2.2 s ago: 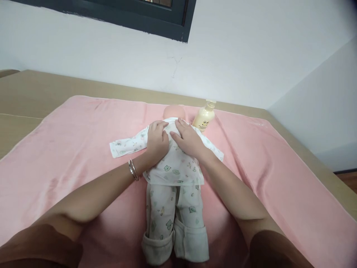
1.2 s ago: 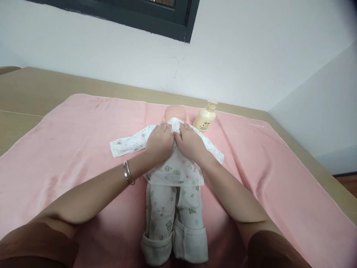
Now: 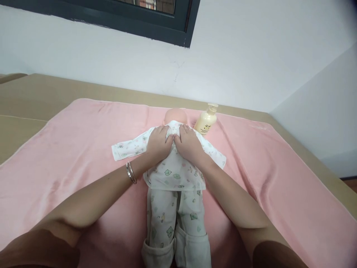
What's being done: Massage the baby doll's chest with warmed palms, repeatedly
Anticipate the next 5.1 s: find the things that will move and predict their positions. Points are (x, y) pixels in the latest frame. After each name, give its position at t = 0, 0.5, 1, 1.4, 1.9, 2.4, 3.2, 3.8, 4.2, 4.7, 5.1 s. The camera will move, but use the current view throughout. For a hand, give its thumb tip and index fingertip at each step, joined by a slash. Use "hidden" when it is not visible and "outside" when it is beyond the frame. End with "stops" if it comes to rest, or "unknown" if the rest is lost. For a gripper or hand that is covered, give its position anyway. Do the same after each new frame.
left hand: (170, 135)/(170, 129) (170, 137)/(172, 135) (172, 138)/(174, 139) (173, 137)/(170, 137) (171, 134)/(172, 137) (170, 134)/(172, 137) (170, 134)/(172, 137) (172, 136)/(170, 137) (171, 136)/(172, 137) (167, 135)/(171, 127) (166, 134)/(169, 125)
right hand: (176, 134)/(179, 126) (176, 138)/(180, 129) (178, 136)/(184, 132) (177, 134)/(183, 130) (177, 136)/(180, 130) (177, 136)/(180, 130) (177, 136)/(180, 130) (178, 138)/(182, 140) (178, 138)/(181, 140) (178, 134)/(178, 124) (174, 136)/(172, 125)

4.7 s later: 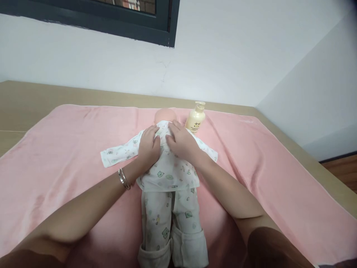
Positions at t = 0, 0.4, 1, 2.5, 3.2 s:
left hand: (157, 137)/(161, 129) (156, 136)/(158, 127) (156, 134)/(159, 131) (174, 95)/(186, 98) (143, 106)/(160, 93)
right hand: (168, 135)/(167, 125) (164, 137)/(162, 127) (166, 138)/(164, 127) (194, 115)/(194, 102) (193, 120)/(193, 102)

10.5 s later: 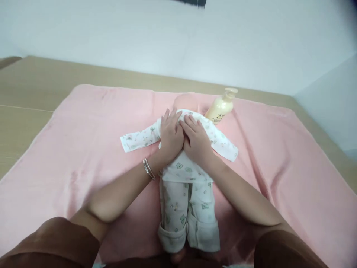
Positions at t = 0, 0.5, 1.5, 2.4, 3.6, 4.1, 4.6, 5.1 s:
left hand: (177, 124)/(183, 113) (178, 126)/(183, 115) (176, 126)/(179, 112) (177, 120)/(176, 114) (183, 125)/(181, 115) (186, 134)/(184, 119) (185, 130)/(181, 116) (184, 129)/(180, 118)
right hand: (185, 134)/(178, 121) (186, 134)/(178, 124) (188, 126)/(183, 117) (187, 121)/(196, 112) (188, 125)/(190, 116) stops

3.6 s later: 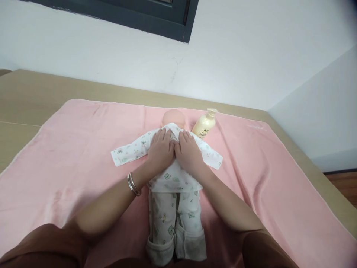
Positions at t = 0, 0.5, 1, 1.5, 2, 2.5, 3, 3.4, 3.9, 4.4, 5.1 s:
left hand: (172, 142)/(171, 132) (175, 150)/(174, 136) (175, 146)/(171, 132) (174, 145)/(170, 134) (170, 140)/(168, 130) (171, 142)/(168, 130) (174, 143)/(172, 132) (174, 143)/(170, 132) (171, 141)/(169, 132) (170, 141)/(168, 133) (170, 143)/(169, 141)

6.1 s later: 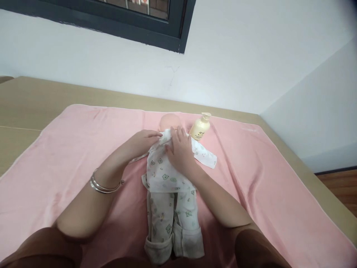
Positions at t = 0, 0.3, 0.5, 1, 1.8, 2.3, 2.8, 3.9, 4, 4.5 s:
baby doll in white patterned pajamas: (171, 179) (171, 179) (171, 179) (171, 182) (177, 192) (174, 191) (172, 187) (169, 191) (169, 202) (169, 202)
left hand: (159, 138)/(165, 142) (146, 132)/(152, 129) (150, 133)/(155, 129) (146, 129)/(156, 128) (126, 125)/(139, 124) (112, 129)/(128, 128) (142, 133)/(155, 134) (16, 158)/(2, 146) outside outside
right hand: (168, 145)/(170, 130) (166, 146)/(167, 131) (166, 147)/(165, 134) (159, 153)/(160, 139) (158, 194)/(162, 169) (158, 197)/(162, 171) (157, 194)/(160, 170) (159, 194)/(160, 172) (165, 181)/(167, 171) (185, 109)/(194, 121)

